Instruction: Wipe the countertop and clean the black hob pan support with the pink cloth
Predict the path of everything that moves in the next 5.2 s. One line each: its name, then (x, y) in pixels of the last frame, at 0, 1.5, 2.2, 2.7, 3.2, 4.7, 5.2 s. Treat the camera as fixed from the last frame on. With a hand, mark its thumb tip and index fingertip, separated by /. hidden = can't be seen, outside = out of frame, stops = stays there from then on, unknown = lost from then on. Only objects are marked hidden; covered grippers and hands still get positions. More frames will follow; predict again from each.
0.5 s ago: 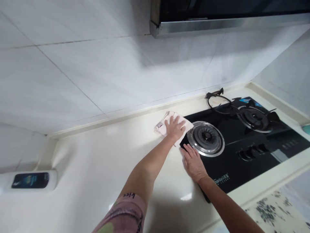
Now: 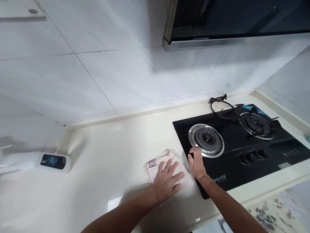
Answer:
pink cloth: (162, 165) (169, 149) (192, 119) (174, 159) (167, 125) (200, 176) (203, 173)
left hand: (180, 184)/(183, 172) (131, 184)/(125, 174) (131, 185)/(126, 174) (132, 184)/(126, 174) (133, 184)/(127, 174) stops
right hand: (190, 155)/(189, 153) (169, 152)/(165, 148) (185, 118)/(190, 116) (172, 165)/(173, 160) (166, 128)/(165, 122) (204, 187)/(202, 178) (200, 182)/(201, 173)

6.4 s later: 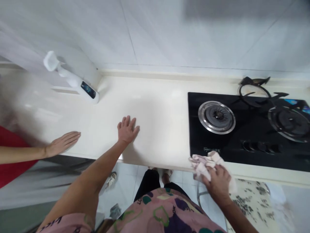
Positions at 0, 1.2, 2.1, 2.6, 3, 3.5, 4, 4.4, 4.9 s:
pink cloth: (209, 166) (163, 130) (107, 151) (149, 131) (122, 148) (96, 157) (133, 160) (87, 154) (105, 154)
left hand: (138, 127)/(135, 119) (180, 144)/(180, 131) (116, 149)/(110, 139) (166, 141)/(164, 128) (131, 150)/(129, 139) (107, 160)/(102, 152) (135, 175)/(137, 164) (91, 164)/(90, 150) (110, 167)/(111, 149)
right hand: (204, 174)/(207, 168) (188, 139)/(186, 132) (186, 141)/(185, 132) (187, 141)/(186, 133) (188, 142)/(188, 133) (187, 141)/(187, 132) (187, 142)/(186, 132) (187, 141)/(186, 133) (188, 139)/(187, 133)

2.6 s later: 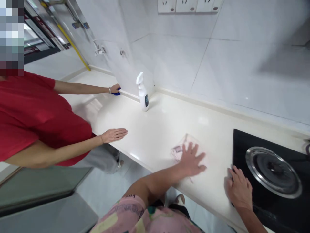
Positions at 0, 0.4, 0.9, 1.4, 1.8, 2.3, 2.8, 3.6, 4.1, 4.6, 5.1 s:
pink cloth: (187, 150) (159, 156) (135, 154) (164, 172) (127, 148) (142, 155) (208, 196) (227, 205) outside outside (286, 221)
small grey scouring pad: hidden hidden hidden hidden hidden (233, 174) outside (215, 186) (187, 163) stops
left hand: (206, 168)/(204, 153) (167, 162)/(167, 150) (142, 161)/(140, 152) (163, 189)/(168, 178) (127, 159)/(131, 146) (142, 169)/(149, 152) (214, 212)/(223, 199) (203, 200)/(214, 191) (189, 165)/(186, 158) stops
right hand: (230, 179)/(228, 169) (230, 180)/(229, 170) (230, 180)/(230, 169) (230, 181)/(229, 169) (230, 180)/(229, 169) (233, 178)/(231, 170) outside (210, 217)/(214, 196) outside outside outside/(283, 224)

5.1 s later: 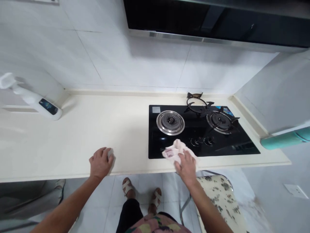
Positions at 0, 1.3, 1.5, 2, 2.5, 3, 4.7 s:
pink cloth: (178, 152) (143, 154) (166, 152) (175, 157) (183, 161) (192, 166) hidden
right hand: (178, 161)/(178, 155) (140, 165)/(138, 158) (165, 163)/(164, 156) unknown

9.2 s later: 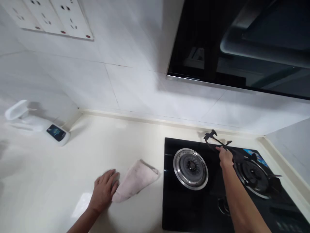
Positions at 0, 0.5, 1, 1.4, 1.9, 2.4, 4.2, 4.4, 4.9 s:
pink cloth: (136, 179) (136, 179) (136, 179) (136, 179) (136, 179) (117, 172) hidden (104, 185) (104, 188)
black pan support: (217, 141) (153, 151) (114, 179) (117, 171) (118, 169) (115, 169) (117, 169) (111, 170) (107, 173)
left hand: (116, 181)/(119, 174) (109, 185)/(112, 176) (87, 216)/(82, 191) (94, 198)/(88, 191) (96, 190)/(90, 185) (103, 189)/(102, 178) (96, 189)/(91, 168) (86, 191)/(86, 180) (75, 193)/(78, 192)
right hand: (220, 148)/(216, 147) (162, 155)/(160, 163) (104, 176)/(109, 188) (123, 148)/(124, 150) (141, 181)/(148, 187) (101, 186)/(100, 183) unknown

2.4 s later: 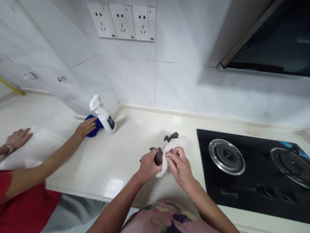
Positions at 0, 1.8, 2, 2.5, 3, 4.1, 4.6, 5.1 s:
pink cloth: (172, 150) hidden (164, 159) (163, 162) (162, 164) (164, 143) (162, 153) (175, 147)
black pan support: (161, 151) (160, 147) (156, 147) (152, 150) (149, 147) (148, 151) (146, 147) (146, 143)
left hand: (162, 162)/(160, 154) (159, 161)/(153, 145) (154, 162)/(154, 153) (146, 163)/(148, 161) (149, 158)/(150, 157) (156, 152)/(157, 162) (155, 149)/(154, 159) (153, 148)/(153, 158)

